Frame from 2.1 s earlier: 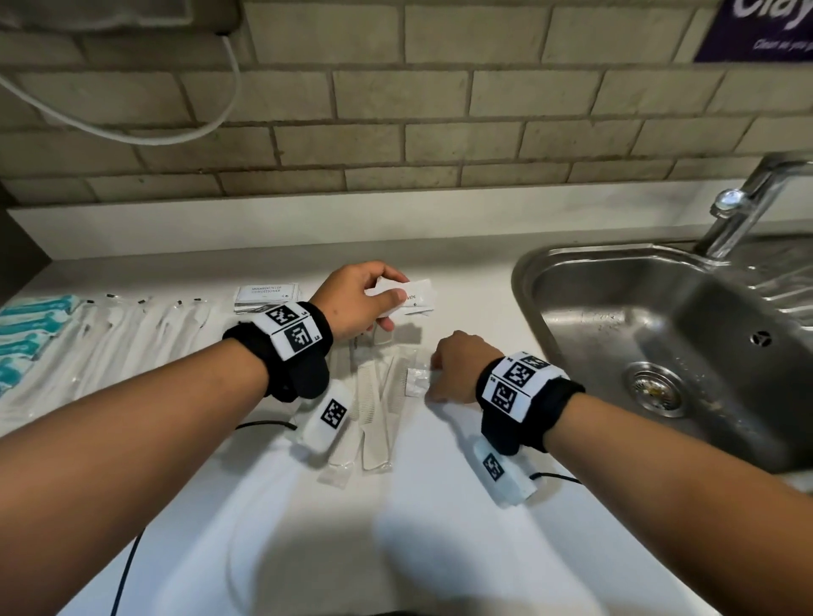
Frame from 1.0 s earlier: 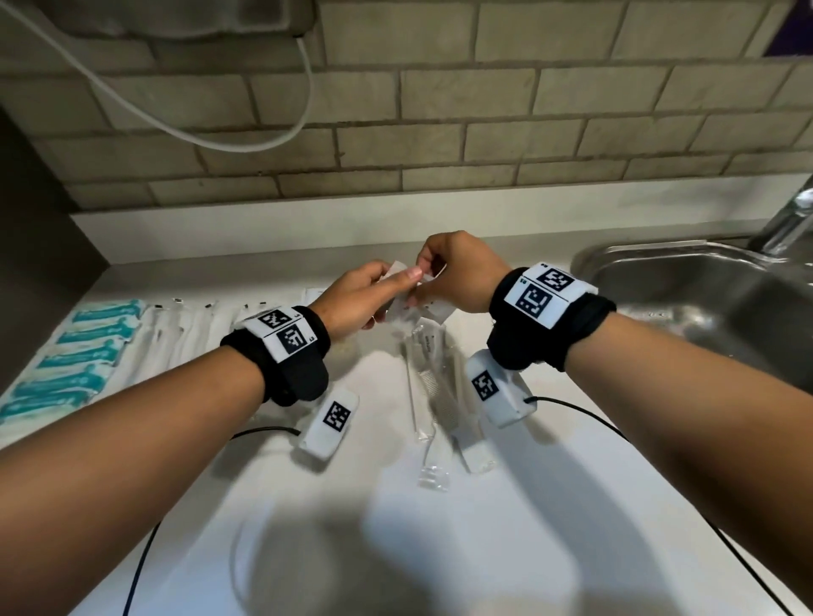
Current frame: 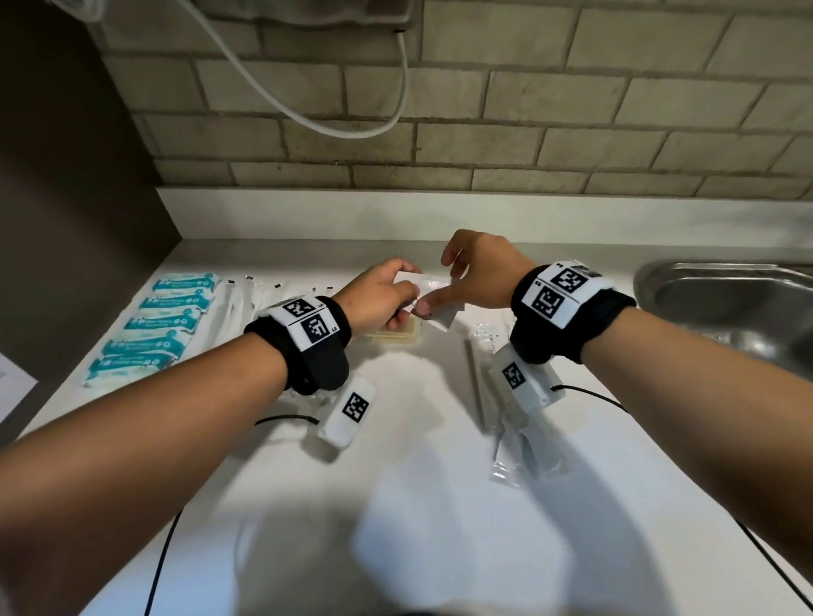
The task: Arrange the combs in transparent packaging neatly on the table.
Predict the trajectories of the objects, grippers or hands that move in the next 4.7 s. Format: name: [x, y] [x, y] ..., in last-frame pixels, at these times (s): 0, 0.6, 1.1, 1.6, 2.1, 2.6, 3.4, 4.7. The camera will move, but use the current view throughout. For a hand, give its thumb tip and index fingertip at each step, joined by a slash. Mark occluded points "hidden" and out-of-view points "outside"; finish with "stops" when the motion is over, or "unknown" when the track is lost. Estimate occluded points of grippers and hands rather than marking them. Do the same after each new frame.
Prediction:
stack of white sachets: [426, 295] [423, 296] [451, 310] [459, 325] [413, 315] [402, 360] [403, 393] [396, 375]
small white sachet: hidden hidden hidden [507, 275] [449, 325] hidden hidden hidden
left hand: [414, 285]/[423, 279] [405, 286]/[410, 280] [434, 297]/[441, 290] [437, 310]/[446, 307] [393, 301]/[405, 297] [397, 336]/[409, 351] [393, 394]/[390, 387] [390, 364]/[380, 371]
right hand: [416, 306]/[443, 264] [489, 345]/[473, 320] [499, 354]/[490, 313] [504, 276]/[509, 254] [430, 331]/[446, 312] [414, 375]/[434, 365] [422, 399]/[421, 380] [404, 376]/[406, 355]

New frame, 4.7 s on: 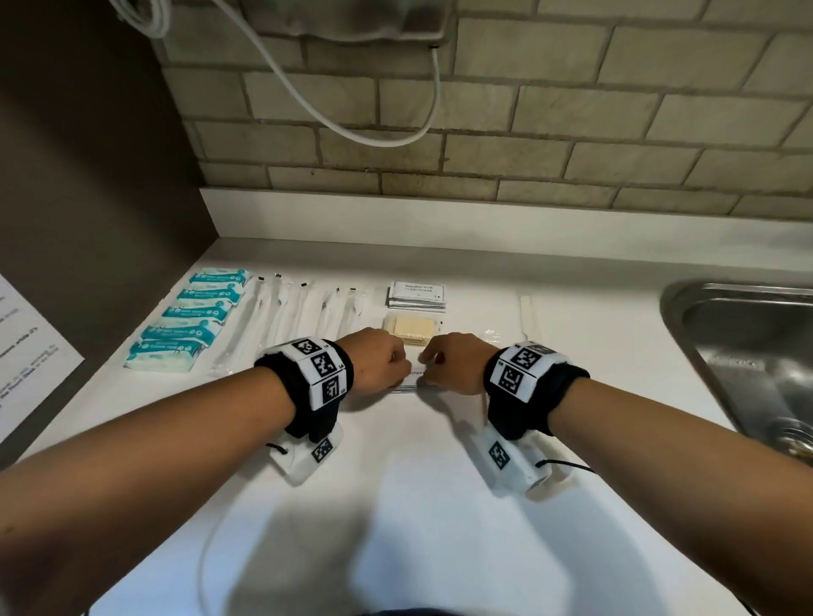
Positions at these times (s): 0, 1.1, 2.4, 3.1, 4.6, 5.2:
comb in clear wrapper: hidden hidden [495, 417] [548, 362] [512, 420] [513, 404]
comb in clear wrapper: [497, 393] [497, 393] [497, 393] [583, 437] [588, 371] [567, 365]
left hand: [406, 365]/[397, 371] [395, 383]/[398, 353] [533, 396]/[494, 384] [564, 328]/[542, 309] [538, 425]/[525, 394] [546, 415]/[513, 380]
right hand: [419, 377]/[422, 358] [420, 387]/[427, 371] [537, 361]/[544, 356] [612, 393]/[627, 388] [601, 368]/[593, 357] [585, 355]/[559, 358]

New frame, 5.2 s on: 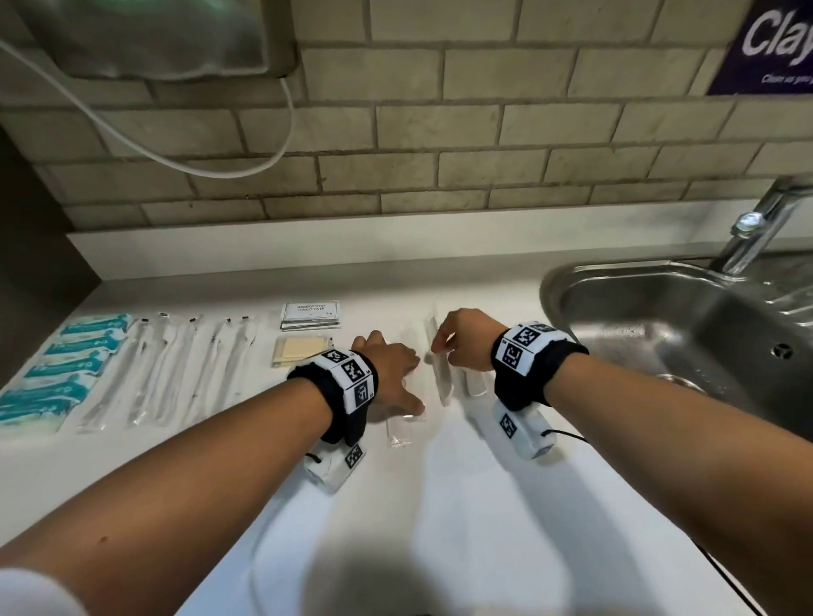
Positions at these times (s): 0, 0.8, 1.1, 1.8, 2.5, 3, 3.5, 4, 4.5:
comb in clear wrapper: [401, 406] [390, 400] [384, 384] [370, 349] stops
comb in clear wrapper: hidden hidden [413, 382] [400, 370] [391, 353] stops
comb in clear wrapper: [441, 362] [436, 339] stops
left hand: [428, 412]/[402, 384] [416, 409]/[378, 393] [391, 397]/[377, 390] [378, 390]/[377, 383] [377, 405]/[351, 405] [376, 401]/[351, 399] [379, 401]/[354, 399] [381, 393]/[359, 386] [457, 398]/[437, 389]
right hand: [456, 350]/[436, 356] [424, 402]/[430, 387] [437, 409]/[432, 392] [408, 394]/[410, 377] [399, 387]/[402, 394] [397, 386]/[400, 392] [396, 386]/[399, 394] [393, 387]/[388, 369] [464, 398]/[468, 391]

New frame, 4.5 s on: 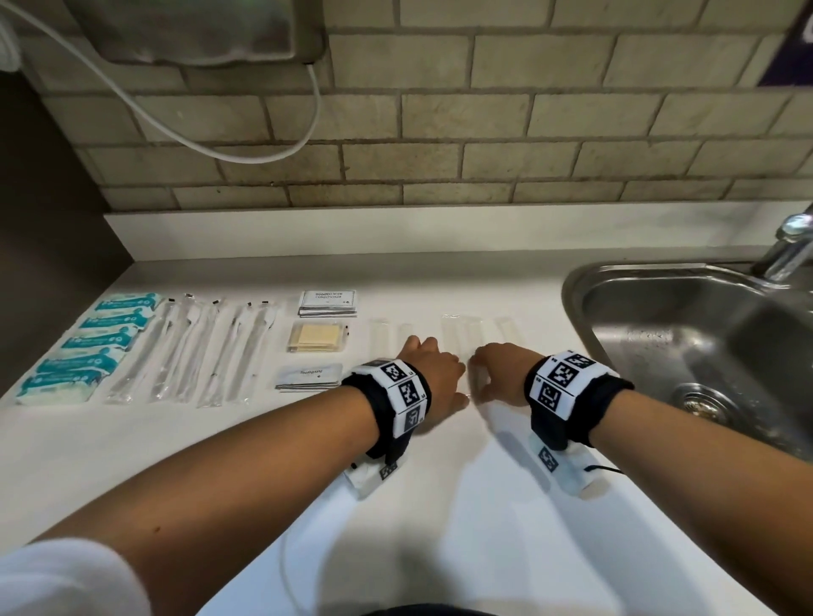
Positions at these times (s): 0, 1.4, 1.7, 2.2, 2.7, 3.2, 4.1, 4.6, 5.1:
comb in clear wrapper: [508, 331] [508, 331] [514, 338] [493, 340] stops
left hand: [469, 393]/[449, 383] [449, 394]/[432, 383] [479, 391]/[463, 378] [478, 391]/[464, 383] [479, 391]/[466, 386] [481, 394]/[466, 389] [423, 394]/[404, 385] [418, 389]/[399, 384] [420, 390]/[398, 388]
right hand: [476, 393]/[481, 387] [467, 378]/[462, 356] [537, 376]/[517, 367] [504, 390]/[498, 376] [506, 397]/[501, 384] [508, 398]/[503, 386] [442, 391]/[448, 390] [443, 392]/[446, 388] [445, 399]/[445, 392]

